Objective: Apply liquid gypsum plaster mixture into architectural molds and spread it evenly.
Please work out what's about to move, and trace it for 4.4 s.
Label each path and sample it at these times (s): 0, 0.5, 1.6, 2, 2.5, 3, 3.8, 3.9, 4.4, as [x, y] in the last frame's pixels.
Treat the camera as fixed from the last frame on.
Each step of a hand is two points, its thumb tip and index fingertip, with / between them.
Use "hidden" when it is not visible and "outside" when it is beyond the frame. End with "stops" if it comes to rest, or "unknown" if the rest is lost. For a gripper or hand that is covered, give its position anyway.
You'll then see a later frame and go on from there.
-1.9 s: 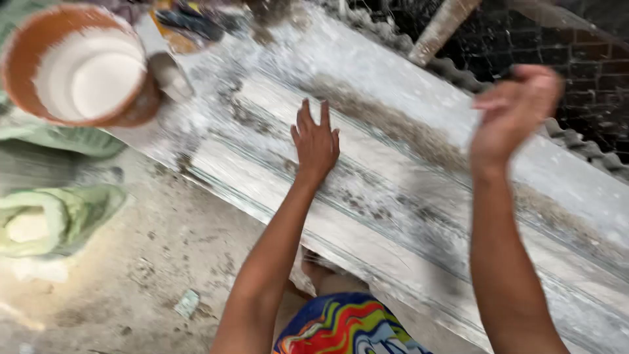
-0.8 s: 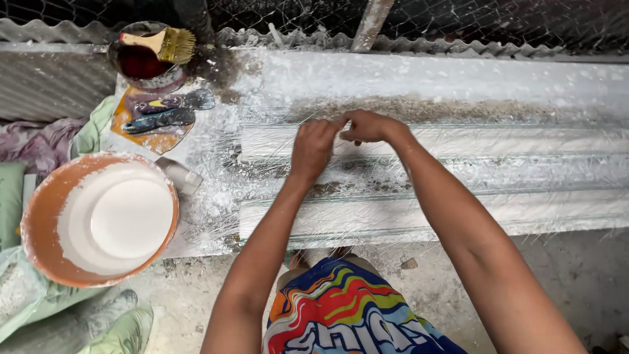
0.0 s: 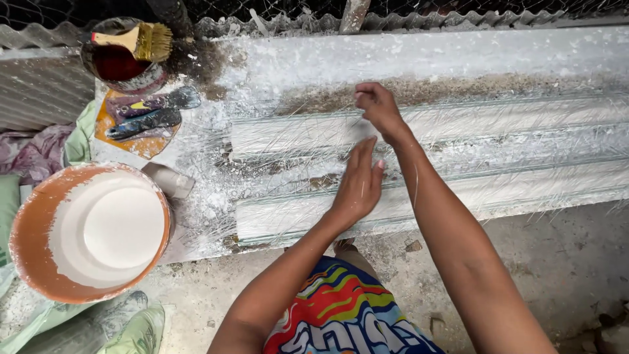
plaster-coated white plastic scoop: [170, 181] [170, 181] [170, 181] [170, 181] [176, 143] [245, 136] [102, 215] [107, 227] [147, 226]
left hand: [383, 162]/[374, 140] [377, 158]/[373, 153] [265, 159]/[253, 150] [182, 189]/[183, 202] [176, 168]/[149, 165] [203, 155]/[232, 141] [100, 221]/[72, 217] [114, 225]/[70, 225] [157, 225]/[144, 234]
right hand: [358, 95]/[355, 87] [352, 104]/[346, 101] [426, 151]/[446, 128] [366, 159]/[364, 143] [350, 165]/[343, 157] [280, 183]/[280, 149] [274, 181]/[268, 178] [274, 186]/[268, 182] [281, 195]/[274, 193]

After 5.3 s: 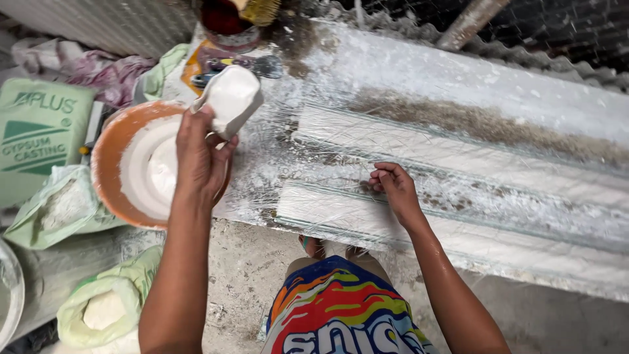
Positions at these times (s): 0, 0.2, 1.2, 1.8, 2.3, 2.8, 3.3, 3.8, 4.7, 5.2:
plaster-coated white plastic scoop: [231, 99] [303, 104] [324, 122] [456, 133] [604, 181] outside outside outside outside outside
left hand: [207, 110]/[208, 106] [285, 100]/[285, 98] [324, 118]/[317, 106] [464, 132]/[458, 117] [623, 181]/[620, 168] outside outside outside outside outside
right hand: [382, 172]/[376, 168] [404, 181]/[398, 176] [452, 210]/[448, 201] [562, 263]/[554, 254] outside outside outside outside outside outside

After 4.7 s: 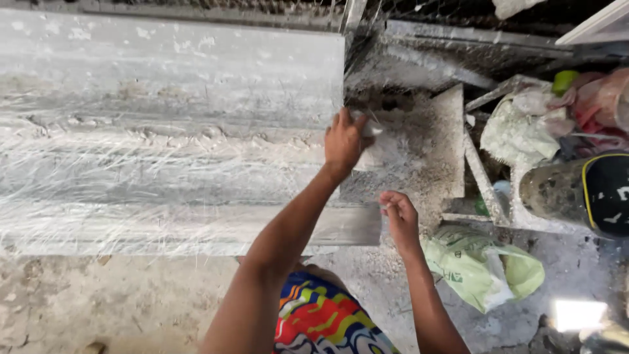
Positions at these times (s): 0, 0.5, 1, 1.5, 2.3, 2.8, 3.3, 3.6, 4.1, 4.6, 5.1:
plaster-coated white plastic scoop: [364, 125] [196, 137] outside outside outside outside outside outside outside outside outside
left hand: [371, 141]/[369, 118] [220, 157]/[202, 136] outside outside outside outside outside outside outside outside outside
right hand: [389, 203]/[385, 195] [356, 199]/[352, 190] [184, 210]/[179, 204] outside outside outside outside outside outside outside outside

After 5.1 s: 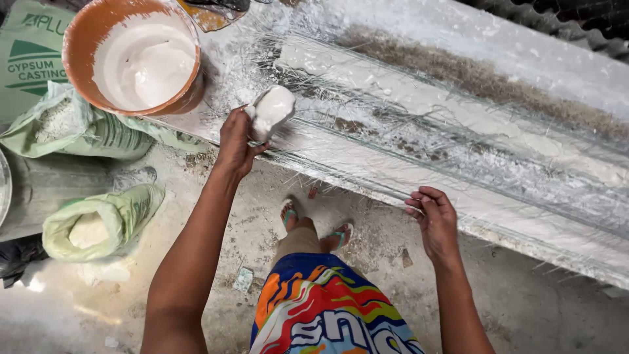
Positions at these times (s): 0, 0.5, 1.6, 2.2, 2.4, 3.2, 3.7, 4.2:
plaster-coated white plastic scoop: [270, 112] [264, 129] [415, 168] outside outside outside outside outside
left hand: [246, 114]/[254, 109] [252, 129]/[248, 119] [414, 173]/[408, 155] outside outside outside outside outside
right hand: [427, 198]/[422, 190] [454, 231]/[453, 223] [542, 300]/[541, 291] outside outside outside outside outside

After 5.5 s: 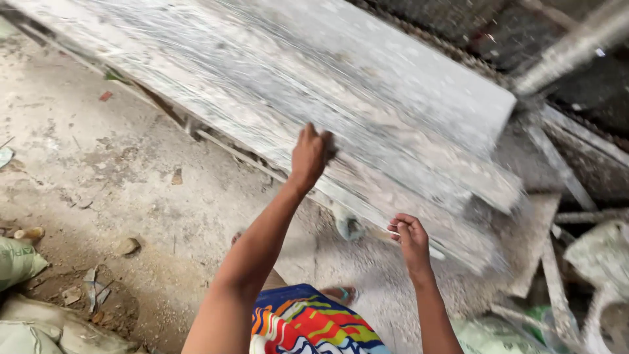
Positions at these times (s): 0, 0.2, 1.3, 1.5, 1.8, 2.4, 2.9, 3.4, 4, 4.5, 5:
plaster-coated white plastic scoop: [326, 148] [257, 114] outside outside outside outside outside outside hidden hidden hidden
left hand: [339, 153]/[334, 138] [279, 118]/[273, 103] outside outside outside outside outside outside outside [168, 79]/[140, 60] [314, 186]/[286, 164]
right hand: [401, 222]/[397, 216] [343, 174]/[340, 168] outside outside outside outside outside outside outside [285, 55]/[280, 35] [405, 128]/[396, 106]

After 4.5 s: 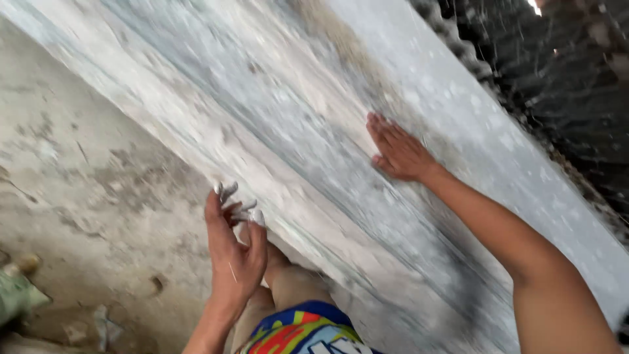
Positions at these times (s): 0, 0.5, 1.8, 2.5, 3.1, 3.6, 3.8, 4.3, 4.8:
left hand: [255, 223]/[215, 190] outside/[376, 327] outside outside outside outside outside [301, 327]/[270, 295] [183, 196]/[146, 160]
right hand: [374, 156]/[370, 123] [470, 253]/[466, 223] outside outside outside/[546, 339] [474, 288]/[490, 265] [444, 260]/[457, 236] [332, 157]/[336, 121] [188, 48]/outside

